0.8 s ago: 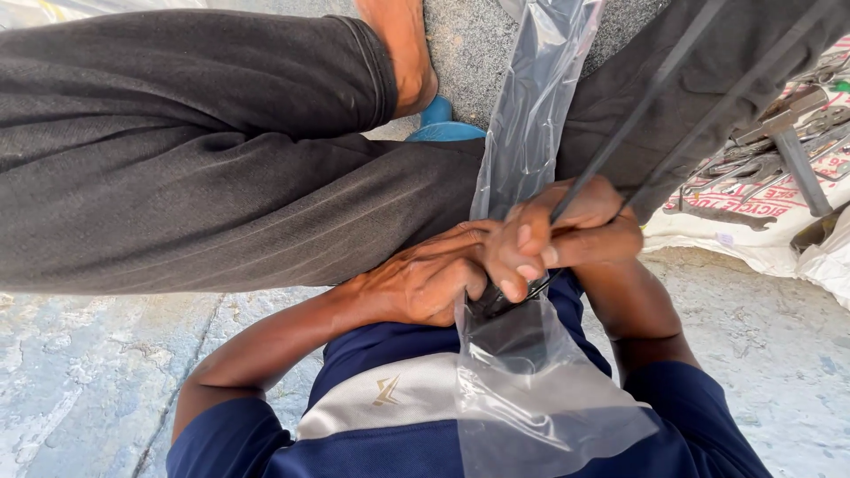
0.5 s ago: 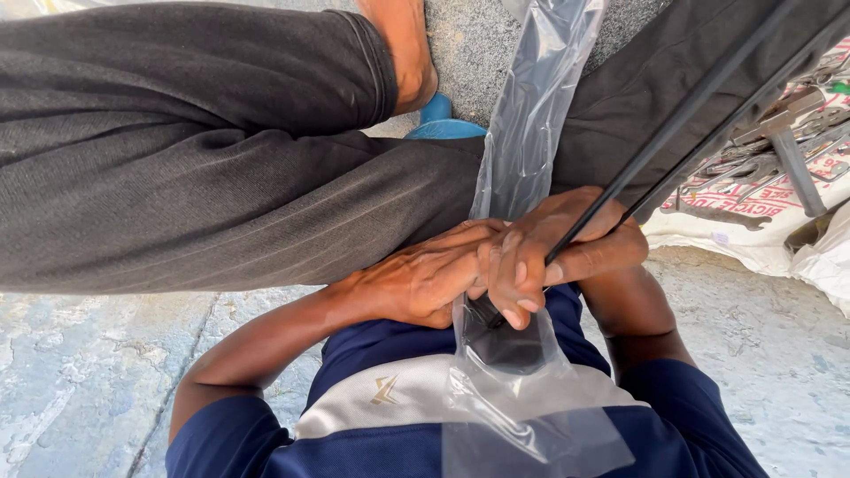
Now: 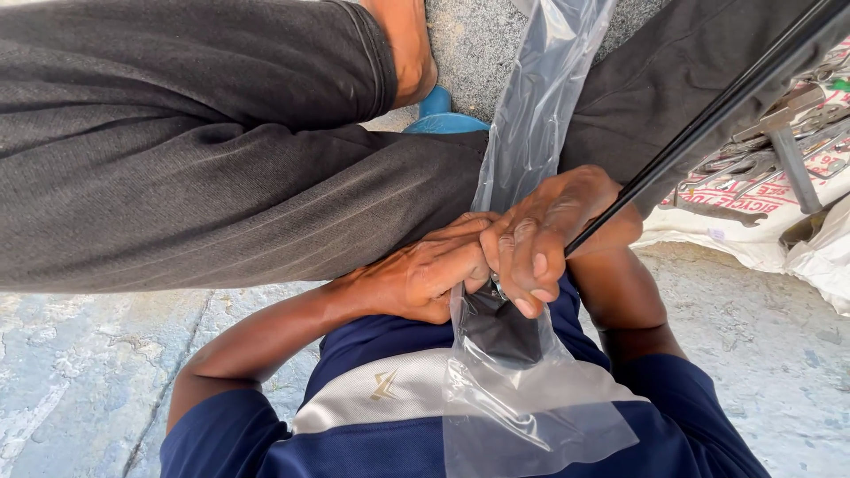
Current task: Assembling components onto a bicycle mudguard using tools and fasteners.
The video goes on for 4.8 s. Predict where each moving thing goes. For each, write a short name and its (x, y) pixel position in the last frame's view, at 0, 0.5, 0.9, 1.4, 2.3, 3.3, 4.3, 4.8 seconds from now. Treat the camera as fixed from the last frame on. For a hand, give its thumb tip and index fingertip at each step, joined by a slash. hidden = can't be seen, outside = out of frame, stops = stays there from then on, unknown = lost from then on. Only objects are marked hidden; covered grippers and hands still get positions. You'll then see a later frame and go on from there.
black mudguard in clear plastic sleeve: (523, 175) (533, 176) (527, 177) (525, 175) (545, 137) hidden hidden hidden
black wire mudguard stay: (697, 139) (701, 223) (700, 204) (699, 179) (672, 182) hidden hidden hidden
left hand: (478, 287)/(463, 283) (496, 308)/(466, 285) (486, 291)/(488, 288) (489, 300)/(509, 287) (505, 308)/(504, 275) unknown
right hand: (573, 261)/(541, 276) (617, 287)/(559, 291) (600, 276)/(566, 275) (598, 276)/(555, 271) (569, 253)/(505, 175) outside outside outside

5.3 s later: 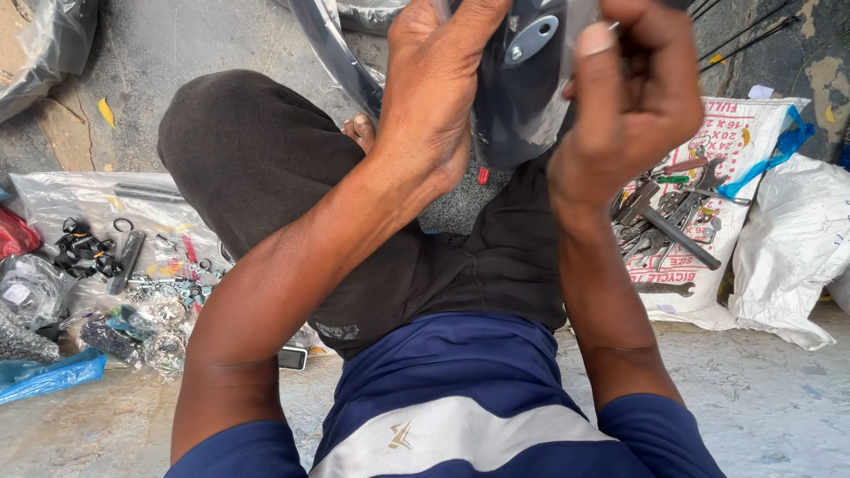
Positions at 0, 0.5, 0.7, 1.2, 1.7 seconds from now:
black mudguard in clear plastic sleeve: (518, 80) (526, 103) (520, 110) (504, 130) (527, 125)
oval metal bracket plate: (531, 39) (542, 71) (537, 80) (532, 76) (541, 88)
left hand: outside/(520, 5) (509, 15)/(534, 18) (516, 14)/(539, 25) (517, 25)/(530, 50) (536, 31)/(560, 38)
right hand: (583, 19)/(591, 13) outside/(627, 54) (615, 75)/(618, 79) (545, 79)/(563, 69) outside/(609, 34)

